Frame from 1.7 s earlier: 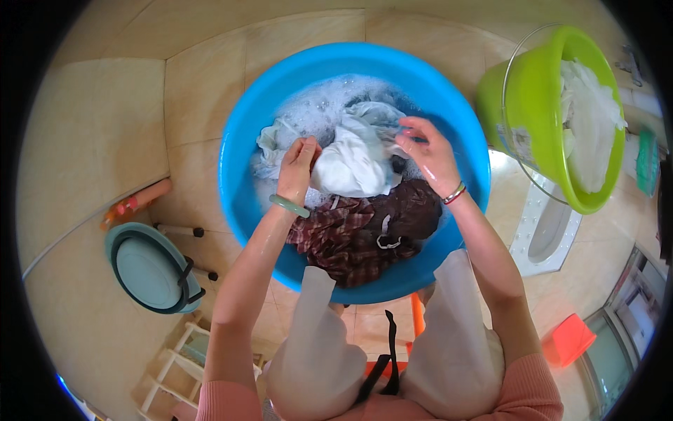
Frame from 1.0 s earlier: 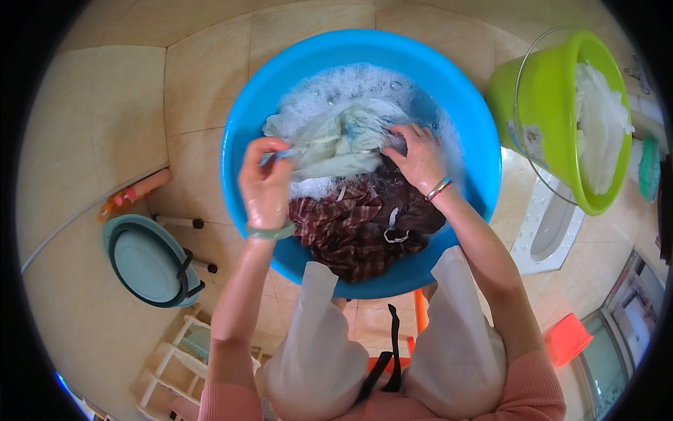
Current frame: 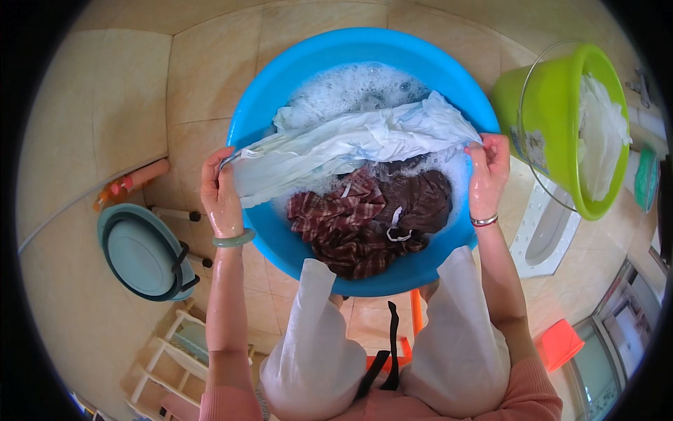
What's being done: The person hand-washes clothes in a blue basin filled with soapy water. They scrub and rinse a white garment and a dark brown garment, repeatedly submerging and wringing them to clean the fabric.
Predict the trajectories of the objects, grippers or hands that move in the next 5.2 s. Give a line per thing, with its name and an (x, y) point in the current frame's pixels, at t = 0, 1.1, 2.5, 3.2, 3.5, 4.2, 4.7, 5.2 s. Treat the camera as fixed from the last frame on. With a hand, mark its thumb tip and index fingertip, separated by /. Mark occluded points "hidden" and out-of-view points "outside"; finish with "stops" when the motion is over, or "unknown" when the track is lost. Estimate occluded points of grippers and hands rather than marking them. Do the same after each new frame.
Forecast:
white garment with blue print: (355, 143) (354, 162) (366, 162) (360, 140) (387, 165) (402, 173) (393, 182) (383, 161)
left hand: (226, 166)/(229, 151) (342, 363)/(368, 371) (344, 380)/(369, 395) (358, 118)/(360, 102) (446, 224)/(457, 191) (453, 275)/(459, 251) (470, 291)/(481, 269) (457, 236)/(465, 207)
right hand: (473, 144)/(480, 144) (414, 154)/(409, 140) (434, 155)/(424, 140) (417, 145)/(422, 122) (387, 160)/(383, 137) (417, 155)/(412, 114) (406, 164)/(392, 130) (427, 153)/(407, 120)

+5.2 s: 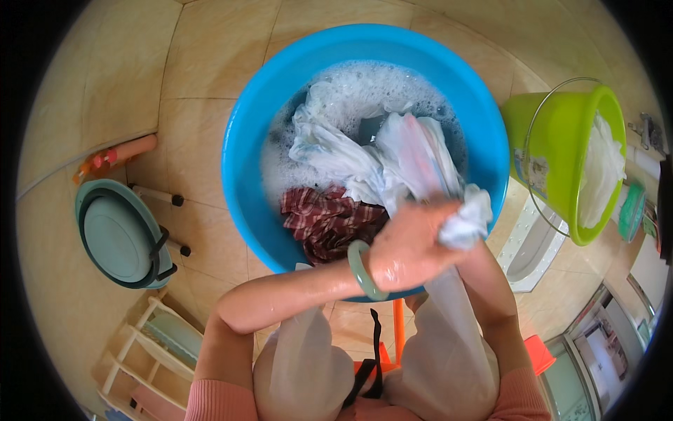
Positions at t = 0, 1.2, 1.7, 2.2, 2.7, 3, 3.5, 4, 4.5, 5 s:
white garment with blue print: (391, 166) (366, 147) (376, 140) (390, 149) (372, 147) (357, 146) (386, 160) (450, 177) (420, 127) (408, 163)
left hand: (462, 246)/(471, 219) (247, 132)/(253, 131) (386, 120)/(369, 125) (278, 151)/(281, 134) (374, 208)/(359, 169) (351, 152)/(355, 122) (389, 211)/(377, 174) (475, 317)/(514, 295) (350, 148)/(388, 155) (390, 155)/(413, 149)
right hand: (435, 163)/(416, 128) (498, 155)/(496, 145) (416, 158)/(414, 138) (508, 148)/(489, 139) (416, 231)/(394, 196) (391, 203)/(416, 149) (447, 209)/(442, 190) (481, 175)/(483, 141) (445, 151)/(456, 118) (466, 165)/(453, 166)

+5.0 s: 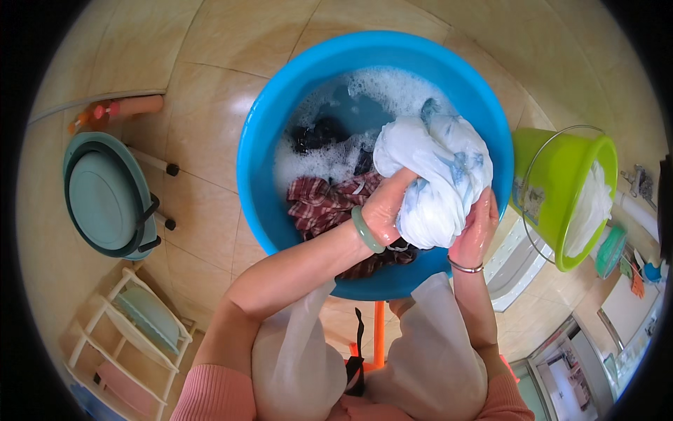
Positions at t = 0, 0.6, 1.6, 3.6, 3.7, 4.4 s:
white garment with blue print: (435, 174) (433, 209) (428, 184) (426, 200) (427, 201) (394, 212)
left hand: (424, 163)/(443, 162) (425, 192)/(441, 193) (410, 162)/(435, 169) (443, 277)/(447, 273) (438, 279)/(443, 274) (405, 242)/(407, 237)
right hand: (486, 187)/(473, 185) (442, 166)/(450, 150) (487, 159)/(473, 110) (403, 169)/(386, 169) (400, 170)/(386, 170) (367, 175)/(373, 178)

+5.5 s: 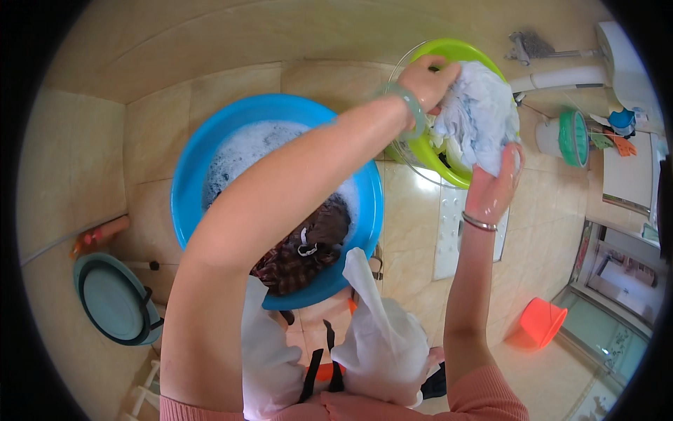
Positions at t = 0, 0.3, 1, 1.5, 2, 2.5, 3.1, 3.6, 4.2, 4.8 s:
white garment with blue print: (478, 114) (441, 100) (409, 113) stops
dark brown drawstring garment: (324, 225) (324, 225) (308, 215) (256, 212) (274, 212) (180, 246) (297, 184) (305, 187) (303, 196) (305, 183)
left hand: (472, 81)/(449, 65) (401, 75)/(400, 63) (305, 199)/(299, 200) (219, 174)/(232, 159) (187, 188)/(210, 187) (197, 210)/(218, 187) (329, 242)/(332, 223) (352, 262)/(354, 225) (352, 263)/(344, 245) (357, 245)/(346, 227)
right hand: (509, 148)/(507, 131) (440, 132)/(432, 117) (349, 204)/(338, 182) (317, 197)/(311, 181) (382, 172)/(359, 152) (335, 176)/(326, 172) (341, 165)/(334, 157) (358, 187)/(351, 177) (337, 202)/(337, 194) (364, 165)/(357, 142)

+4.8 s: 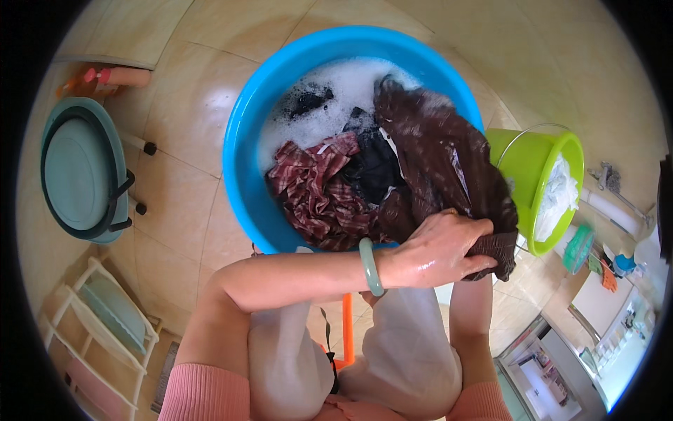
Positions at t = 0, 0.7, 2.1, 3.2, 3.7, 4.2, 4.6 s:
dark brown drawstring garment: (444, 171) (431, 188) (402, 127) (465, 178) (509, 229) (436, 180) (442, 183)
left hand: (486, 263)/(478, 240) (424, 134)/(422, 135) (358, 55)/(361, 58) (486, 251)/(499, 232) (545, 388)/(572, 364) (473, 260)/(497, 236) (469, 263)/(466, 238)
right hand: (500, 191)/(496, 164) (425, 185)/(422, 159) (474, 168)/(464, 157) (475, 178)/(470, 172) (509, 215)/(507, 203) (452, 173)/(449, 160) (436, 186)/(433, 170)

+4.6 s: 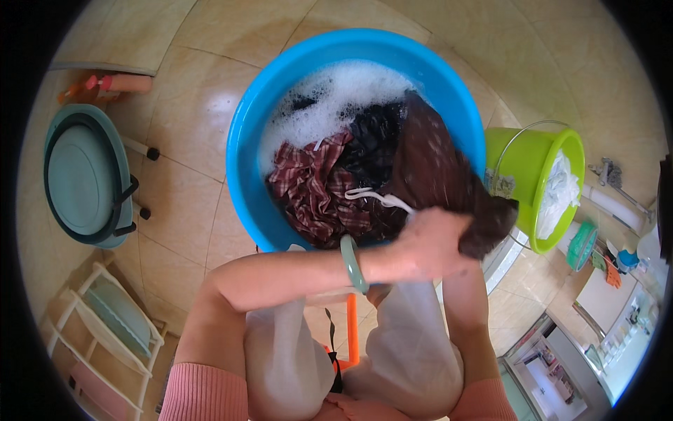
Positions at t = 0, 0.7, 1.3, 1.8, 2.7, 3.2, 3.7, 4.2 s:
dark brown drawstring garment: (440, 181) (429, 188) (413, 196) (442, 160) (371, 184) (365, 181) (366, 175) (376, 154)
left hand: (468, 260)/(465, 236) (447, 232)/(448, 209) (343, 151)/(321, 118) (417, 202)/(420, 126) (357, 122)/(371, 130) (361, 136)/(374, 137) (352, 139)/(364, 146) (331, 67)/(370, 83)
right hand: (433, 184)/(431, 169) (413, 175)/(410, 156) (515, 246)/(510, 212) (561, 167)/(555, 131) (376, 110)/(379, 123) (377, 119)/(380, 132) (360, 131)/(365, 140) (429, 115)/(432, 111)

